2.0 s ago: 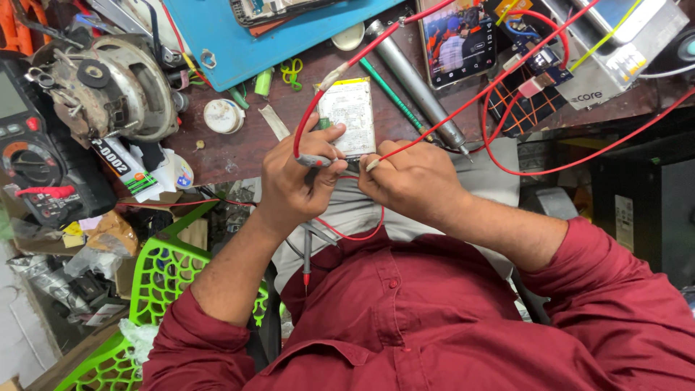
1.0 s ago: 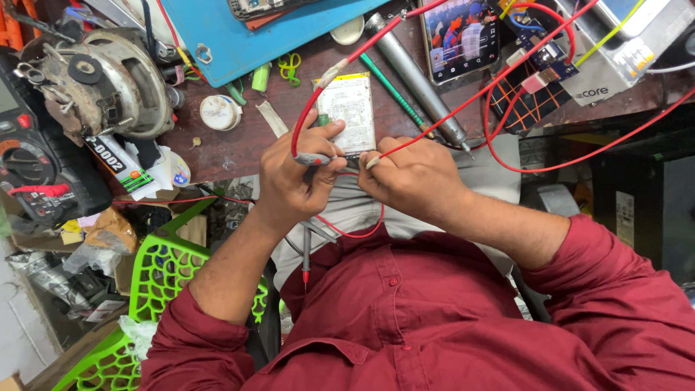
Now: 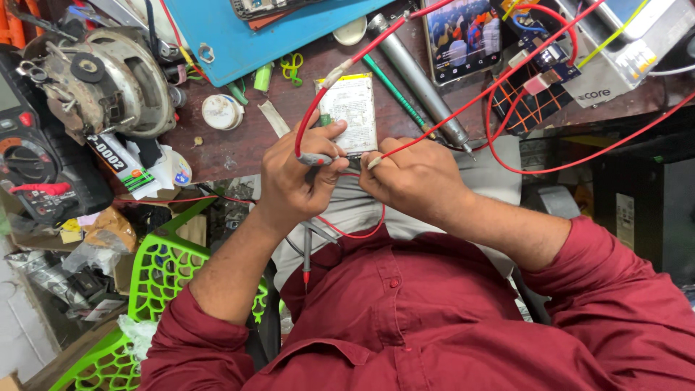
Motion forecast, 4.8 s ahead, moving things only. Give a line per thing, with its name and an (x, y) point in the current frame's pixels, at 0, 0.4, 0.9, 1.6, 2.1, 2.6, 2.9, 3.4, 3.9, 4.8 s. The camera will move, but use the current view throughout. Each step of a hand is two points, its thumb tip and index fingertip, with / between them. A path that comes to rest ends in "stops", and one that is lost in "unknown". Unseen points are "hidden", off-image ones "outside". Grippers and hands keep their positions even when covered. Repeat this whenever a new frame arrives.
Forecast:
gray test probe with red lead: (316, 159) (317, 158) (316, 159) (318, 158) (314, 162) (313, 159) (316, 158) (324, 155) stops
red test probe with tape wrap: (374, 163) (374, 162) (374, 163) (376, 162) (441, 123) (445, 93) (394, 161) (391, 167) (399, 160) (384, 156)
right hand: (366, 163)/(378, 169) (367, 163)/(377, 167) (366, 164)/(379, 168) (367, 164)/(377, 168) (403, 124)/(414, 116) (406, 104)/(418, 96) (369, 163)/(374, 159) (372, 178)/(370, 166) (376, 163)/(382, 158) (371, 163)/(382, 165)

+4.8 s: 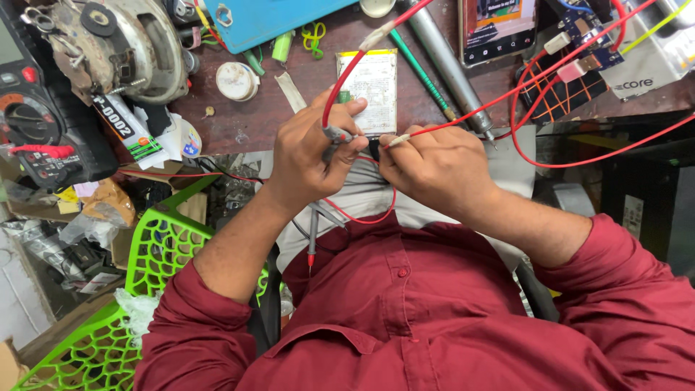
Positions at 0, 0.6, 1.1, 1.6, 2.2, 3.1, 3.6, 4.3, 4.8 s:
red test probe with tape wrap: (397, 141) (397, 144) (400, 145) (397, 143) (398, 144) (399, 145) (402, 145) (447, 98) (460, 82)
right hand: (384, 148)/(395, 150) (382, 150)/(392, 150) (384, 147)/(392, 148) (382, 148)/(393, 149) (383, 149)/(393, 150) (382, 150)/(392, 152) (383, 147)/(392, 146) (420, 113)/(429, 108) (428, 99)/(443, 94)

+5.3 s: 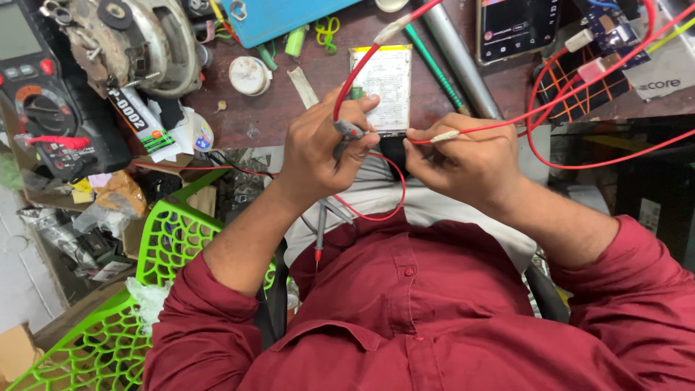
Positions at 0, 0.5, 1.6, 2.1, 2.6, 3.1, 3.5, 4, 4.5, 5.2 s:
gray test probe with red lead: (350, 129) (351, 129) (346, 131) (343, 132) (331, 129) (333, 125) (342, 127) stops
red test probe with tape wrap: (439, 138) (420, 138) (409, 143) (395, 145) (381, 142) (384, 138) (394, 140) (395, 142) (399, 144) (403, 146)
left hand: (378, 132)/(360, 125) (378, 132)/(362, 127) (377, 134)/(358, 130) (374, 134)/(358, 130) (359, 133)/(351, 126) (361, 130)/(350, 125) (368, 133)/(356, 125) (370, 135)/(358, 125) stops
right hand: (403, 144)/(416, 137) (400, 144)/(405, 140) (394, 147)/(403, 147) (388, 148)/(403, 151) (377, 157)/(391, 154) (380, 153)/(396, 153) (385, 147)/(400, 148) stops

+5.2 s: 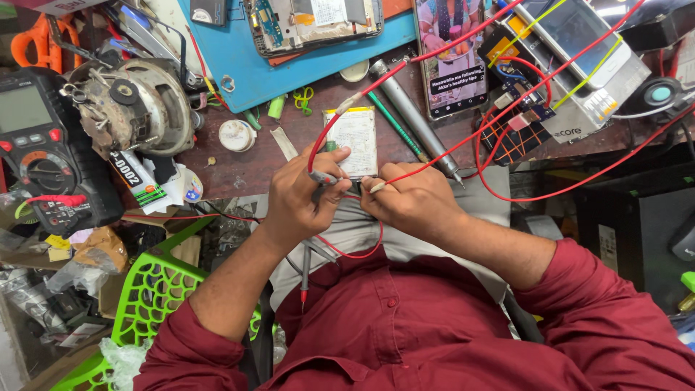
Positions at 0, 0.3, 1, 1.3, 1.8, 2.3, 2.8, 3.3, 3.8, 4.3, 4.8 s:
gray test probe with red lead: (324, 177) (326, 177) (323, 176) (324, 175) (335, 169) (330, 172) (332, 171) (330, 172) (339, 165) (336, 161) (316, 146)
left hand: (351, 180)/(336, 173) (352, 179)/(337, 172) (352, 180)/(337, 171) (351, 177)/(337, 172) (353, 176)/(343, 161) (353, 175)/(340, 167) (353, 176)/(338, 167) (354, 175)/(340, 166) (359, 174)/(351, 150) (356, 171)/(348, 151) (349, 165)/(337, 156)
right hand: (366, 187)/(374, 189) (367, 188)/(374, 188) (365, 188)/(375, 187) (364, 188)/(375, 189) (368, 181)/(384, 191) (367, 182)/(377, 188) (366, 183)/(381, 189) (366, 183)/(381, 189) (369, 176)/(390, 188) stops

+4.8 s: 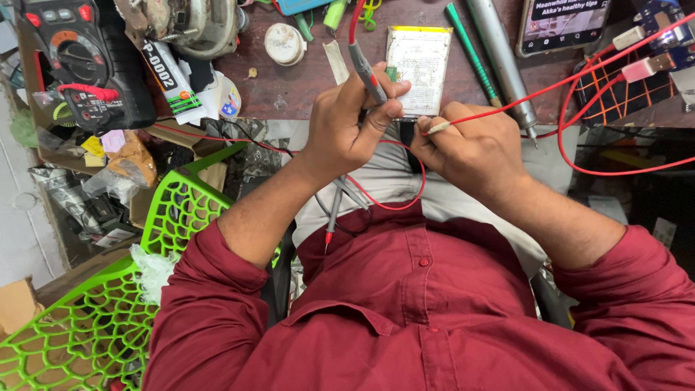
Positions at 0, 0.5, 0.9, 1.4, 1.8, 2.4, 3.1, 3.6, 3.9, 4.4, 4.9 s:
gray test probe with red lead: (368, 76) (378, 93) (378, 97) (378, 107) (379, 116) (367, 128) (361, 133) (363, 131) (366, 129) (372, 128) (375, 128)
red test probe with tape wrap: (437, 128) (439, 129) (439, 130) (438, 130) (436, 131) (421, 134) (417, 135) (520, 55) (518, 56) (441, 136) (521, 68)
left hand: (401, 104)/(389, 91) (405, 115)/(395, 94) (408, 117)/(394, 100) (407, 122)/(399, 102) (410, 128)/(391, 114) (403, 129)/(384, 121) (400, 132)/(382, 121) (401, 129)/(381, 121) (402, 125)/(381, 127) (408, 127)/(387, 119) (409, 128)/(390, 119)
right hand: (418, 121)/(440, 138) (419, 123)/(441, 139) (419, 123)/(441, 139) (417, 122)/(442, 140) (417, 123)/(440, 140) (410, 139)/(422, 135) (407, 136)/(420, 135) (480, 67)/(497, 60) (475, 72)/(488, 61) (415, 140)/(422, 136) (483, 78)/(494, 75)

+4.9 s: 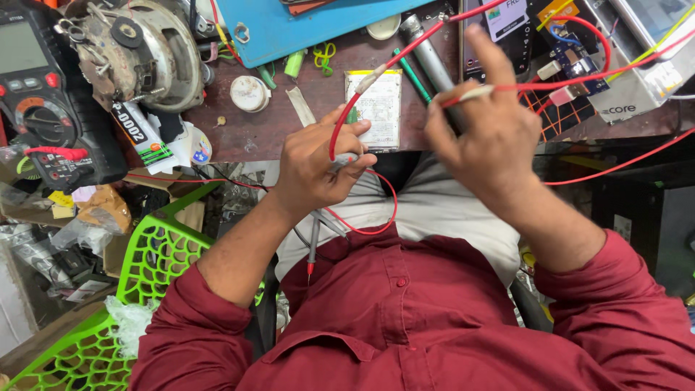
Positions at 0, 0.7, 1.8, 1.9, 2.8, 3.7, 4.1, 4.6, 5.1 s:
red test probe with tape wrap: (469, 96) (455, 118) (414, 161) (412, 163) (397, 163) (397, 160) (398, 165) stops
right hand: (437, 107)/(446, 103) (419, 126)/(429, 117) (388, 165)/(395, 160) (388, 165)/(393, 160) (387, 158)/(402, 167) (385, 156)/(401, 164) (383, 160)/(392, 161) (375, 167)/(386, 159) (378, 165)/(387, 161)

